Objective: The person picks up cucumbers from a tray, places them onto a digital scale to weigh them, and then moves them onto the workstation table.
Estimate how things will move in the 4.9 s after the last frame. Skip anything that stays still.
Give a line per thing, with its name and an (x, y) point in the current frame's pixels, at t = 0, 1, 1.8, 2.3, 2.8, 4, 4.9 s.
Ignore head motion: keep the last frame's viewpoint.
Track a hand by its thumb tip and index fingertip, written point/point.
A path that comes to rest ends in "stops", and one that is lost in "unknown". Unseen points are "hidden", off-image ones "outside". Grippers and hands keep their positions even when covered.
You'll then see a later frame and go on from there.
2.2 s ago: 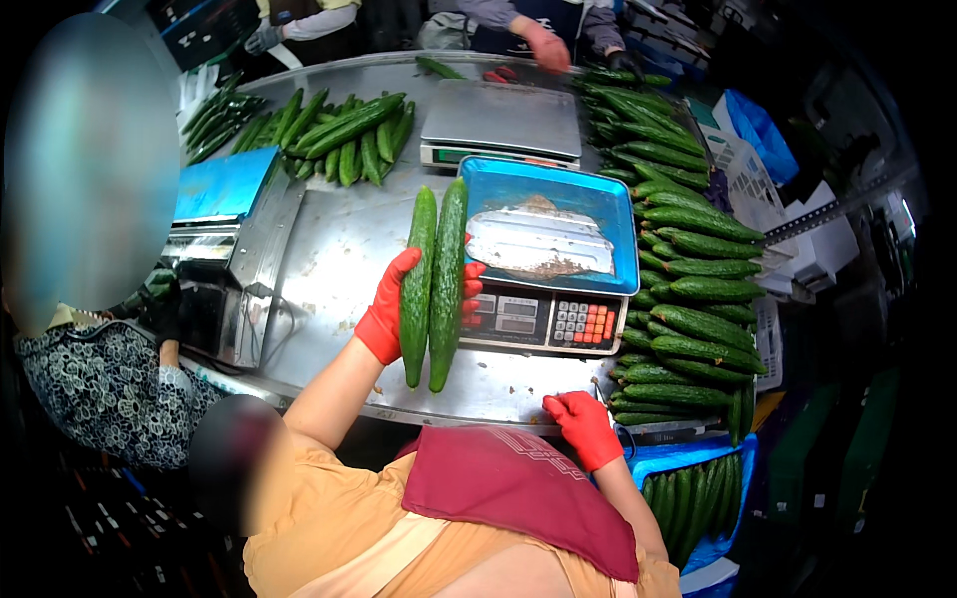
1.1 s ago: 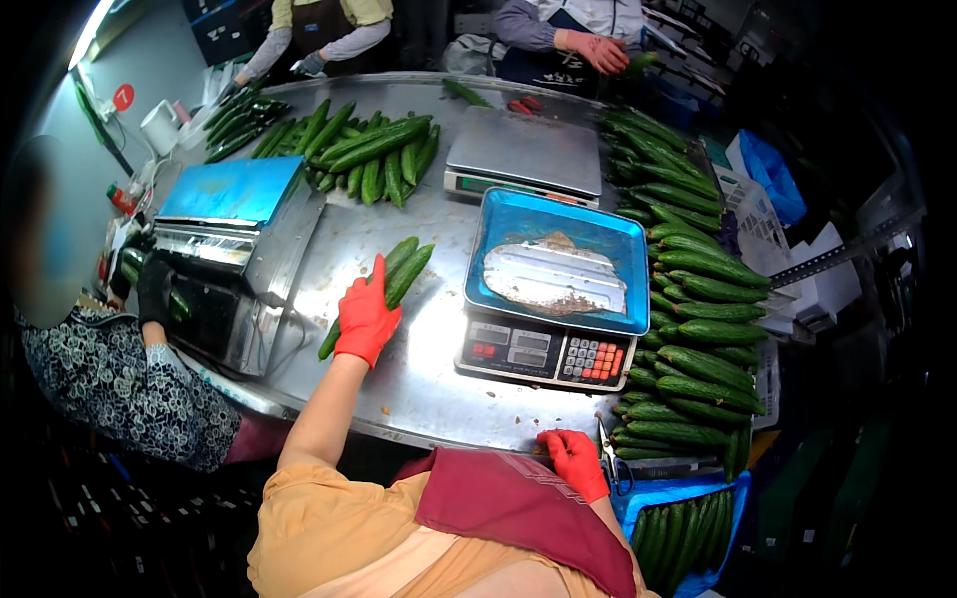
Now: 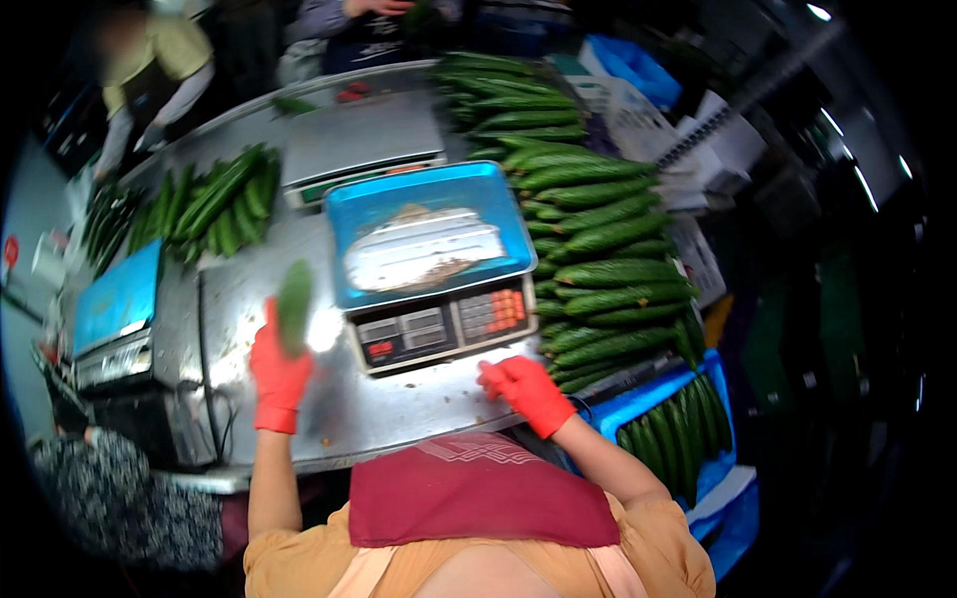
pair of green cucumbers: (292, 320) (266, 325) hidden hidden hidden hidden hidden
long green cucumber: hidden (598, 278) (594, 273) (596, 268) (611, 254) (471, 296) (420, 298)
long green cucumber: hidden (603, 299) (595, 297) (599, 292) (610, 277) (505, 291) (464, 298)
left hand: (297, 346)/(272, 298) (291, 327)/(273, 296) (391, 354)/(387, 321) (408, 361)/(411, 335) (436, 362)/(437, 335) (498, 377)/(501, 325) (430, 383)/(464, 328)
right hand: (485, 370)/(484, 377) (636, 310)/(624, 257) (629, 302)/(618, 259) (634, 296)/(612, 247) (641, 286)/(620, 234) (517, 308)/(522, 301) (565, 441)/(569, 426)

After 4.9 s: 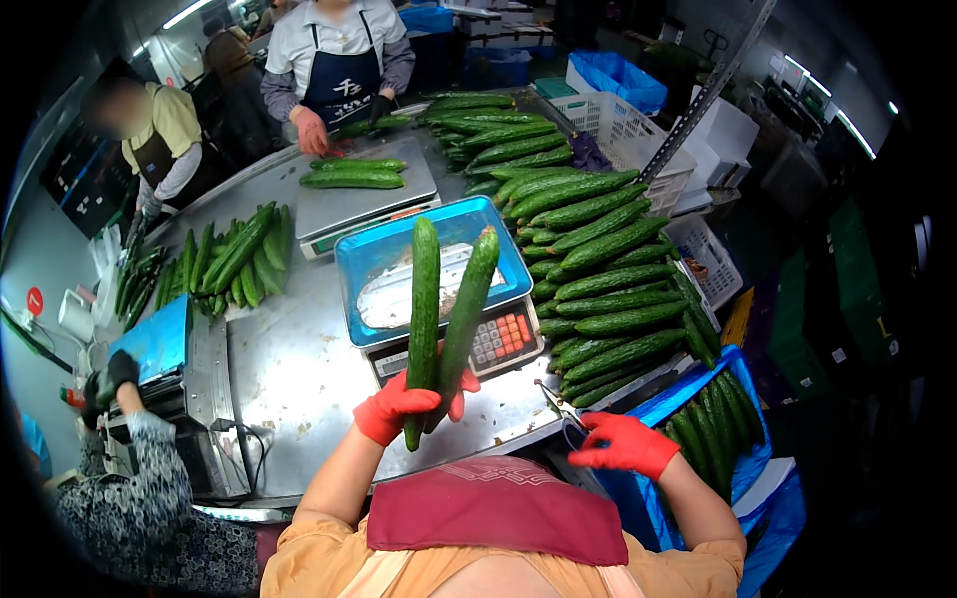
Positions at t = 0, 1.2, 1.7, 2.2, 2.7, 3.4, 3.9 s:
long green cucumber: (423, 329) (457, 390) (477, 410) (464, 392) (459, 422) (535, 334) (536, 330)
long green cucumber: (464, 324) (499, 384) (484, 374) (460, 348) (460, 384) (703, 443) hidden
left hand: (435, 403)/(468, 353) (437, 452)/(461, 399) (426, 430)/(448, 374) (412, 398)/(422, 354) (406, 402)/(427, 381) (549, 427)/(572, 363) (559, 395)/(555, 351)
right hand: (581, 452)/(585, 439) (579, 338)/(555, 349) (564, 364)/(550, 375) (563, 415)/(558, 404) (517, 386)/(509, 351) (720, 441)/(711, 425) (748, 490)/(743, 483)

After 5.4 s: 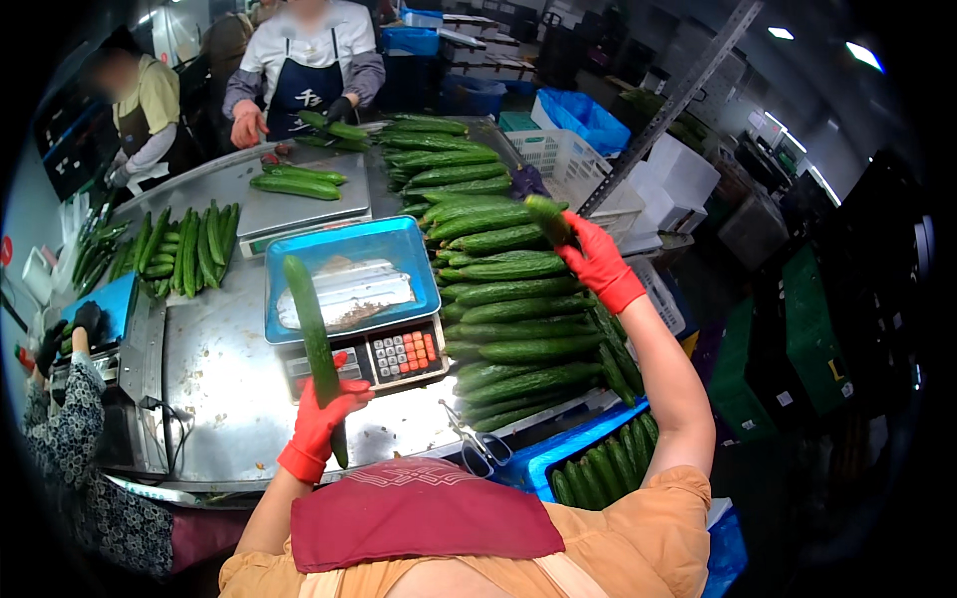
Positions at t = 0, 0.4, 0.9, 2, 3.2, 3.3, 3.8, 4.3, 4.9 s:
long green cucumber: (318, 353) (335, 324) (352, 326) (359, 355) (221, 343) (210, 346) (210, 370) stops
long green cucumber: (553, 227) (484, 276) (383, 330) (379, 336) (225, 333) (214, 336) (223, 371) (232, 373) (233, 365)
left hand: (353, 402)/(342, 356) (359, 367)/(380, 319) (365, 371)/(405, 345) (358, 414)/(359, 365) (246, 378)/(221, 353) (233, 382)/(199, 359) (210, 364)/(204, 362) (223, 373)/(208, 370) (247, 385)/(233, 378)
right hand: (560, 250)/(557, 214) (509, 260)/(481, 240) (397, 302)/(386, 302) (441, 283)/(417, 283) (442, 370)/(427, 369) (437, 373)/(423, 374) (408, 398)/(395, 398) (395, 411)/(384, 414) (390, 414)/(379, 418)

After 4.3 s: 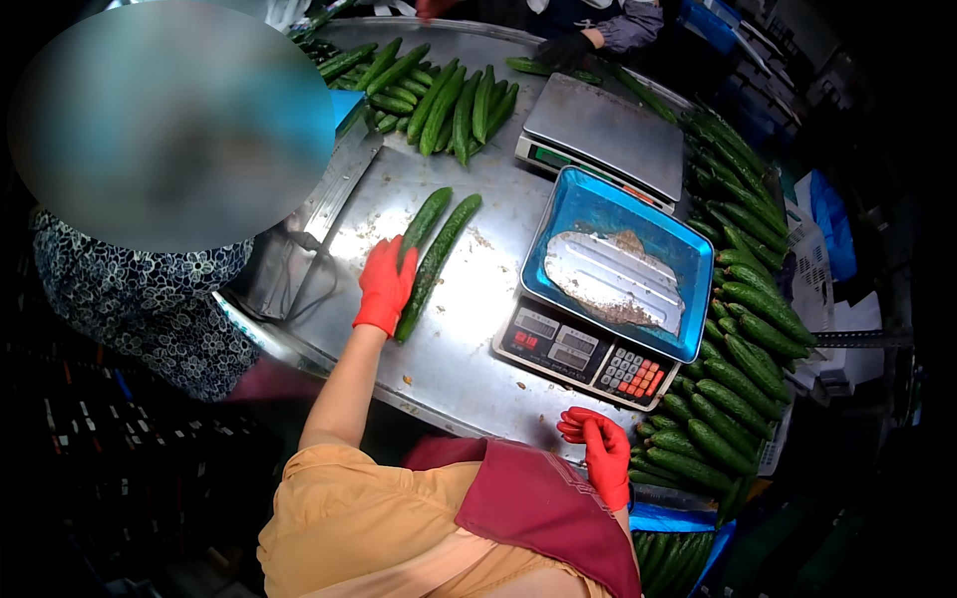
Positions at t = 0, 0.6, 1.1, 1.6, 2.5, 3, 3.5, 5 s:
long green cucumber: (410, 248) (414, 249) (416, 256) (416, 256) (399, 193) (413, 228) (413, 228) hidden
long green cucumber: (434, 265) (441, 258) (439, 266) (439, 266) (416, 205) (439, 237) (439, 237) hidden
long green cucumber: hidden hidden hidden hidden (777, 341) (777, 341) (775, 318) (645, 407)
left hand: (419, 255)/(398, 238) (438, 281)/(426, 265) (363, 342)/(365, 339) (394, 388)/(396, 364) (393, 224)/(381, 194) (455, 289)/(465, 249) (470, 312)/(478, 274) (622, 289)/(642, 278)
right hand: (588, 420)/(573, 413) (581, 419)/(565, 412) (554, 415)/(536, 412) (540, 419)/(522, 415) (634, 440)/(631, 422) (774, 344)/(796, 302) (779, 345)/(788, 319) (639, 453)/(580, 442)

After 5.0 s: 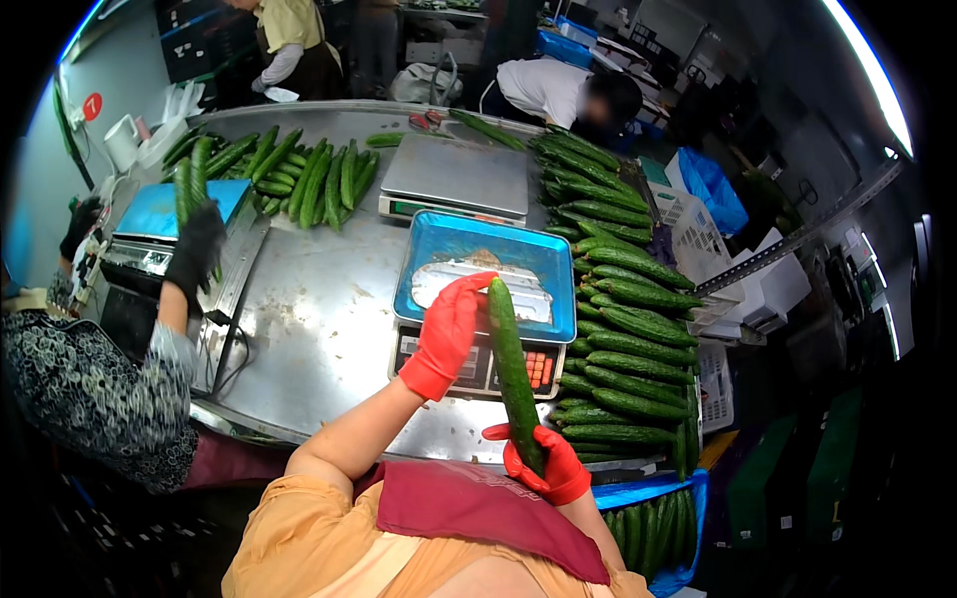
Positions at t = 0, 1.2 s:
long green cucumber: (513, 374) (470, 350)
left hand: (471, 291)/(490, 278) (453, 338)/(479, 325)
right hand: (542, 426)/(488, 436) (504, 405)/(455, 424)

